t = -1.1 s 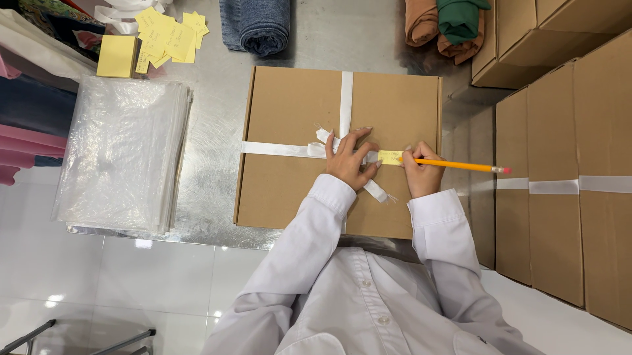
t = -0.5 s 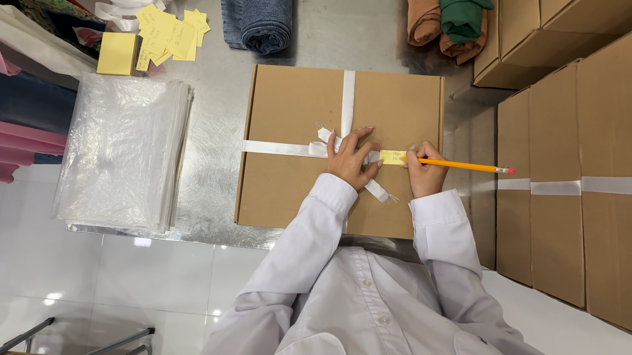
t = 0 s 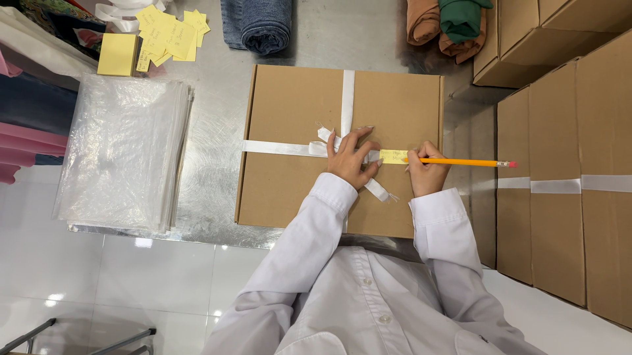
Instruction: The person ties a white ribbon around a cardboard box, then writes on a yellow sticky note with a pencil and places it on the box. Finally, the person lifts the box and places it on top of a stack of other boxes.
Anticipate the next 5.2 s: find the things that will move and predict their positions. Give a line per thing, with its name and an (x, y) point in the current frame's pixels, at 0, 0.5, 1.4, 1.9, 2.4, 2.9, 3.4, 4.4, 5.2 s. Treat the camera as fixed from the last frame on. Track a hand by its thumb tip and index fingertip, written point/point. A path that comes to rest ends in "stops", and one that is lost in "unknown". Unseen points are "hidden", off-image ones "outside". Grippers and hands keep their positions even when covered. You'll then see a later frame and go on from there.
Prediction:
orange pencil: (460, 162) (468, 164) (467, 169) (467, 169) (488, 178) (462, 191) (392, 144) (213, 83) (200, 88)
cardboard box with white ribbon and yellow note: (342, 151) (342, 151) (342, 151) (342, 151) (342, 151) (342, 151) (343, 149) (350, 158) (355, 157)
left hand: (381, 163)/(376, 151) (380, 163)/(376, 151) (380, 164)/(377, 150) (379, 163)/(375, 151) (380, 165)/(376, 151) (392, 170)/(381, 152) (384, 181)/(380, 182) (216, 105)/(213, 111) (257, 148)/(252, 158)
right hand: (415, 152)/(419, 162) (419, 150)/(421, 162) (421, 152)/(423, 163) (425, 153)/(428, 163) (441, 145)/(445, 159) (464, 142)/(459, 131) (401, 111)/(409, 80) (256, 143)/(261, 119) (368, 156)/(407, 140)

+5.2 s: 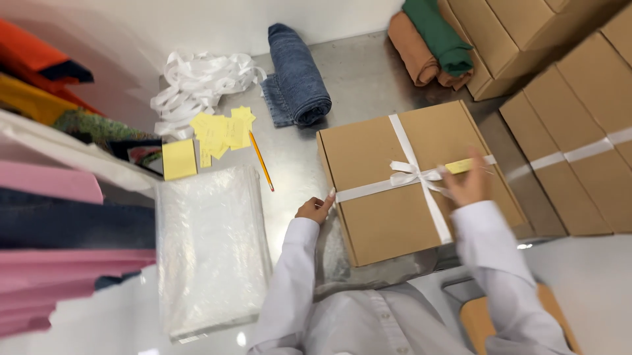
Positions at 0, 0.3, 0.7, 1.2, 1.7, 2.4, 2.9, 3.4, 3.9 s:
cardboard box with white ribbon and yellow note: (415, 177) (409, 181) (425, 175) outside outside outside outside outside outside
left hand: (337, 195)/(325, 208) (348, 192)/(327, 208) (364, 192)/(349, 191) (398, 69)/(425, 81) outside outside outside outside outside
right hand: (439, 169)/(468, 146) (488, 171)/(507, 166) (508, 176)/(492, 174) outside outside outside outside outside outside

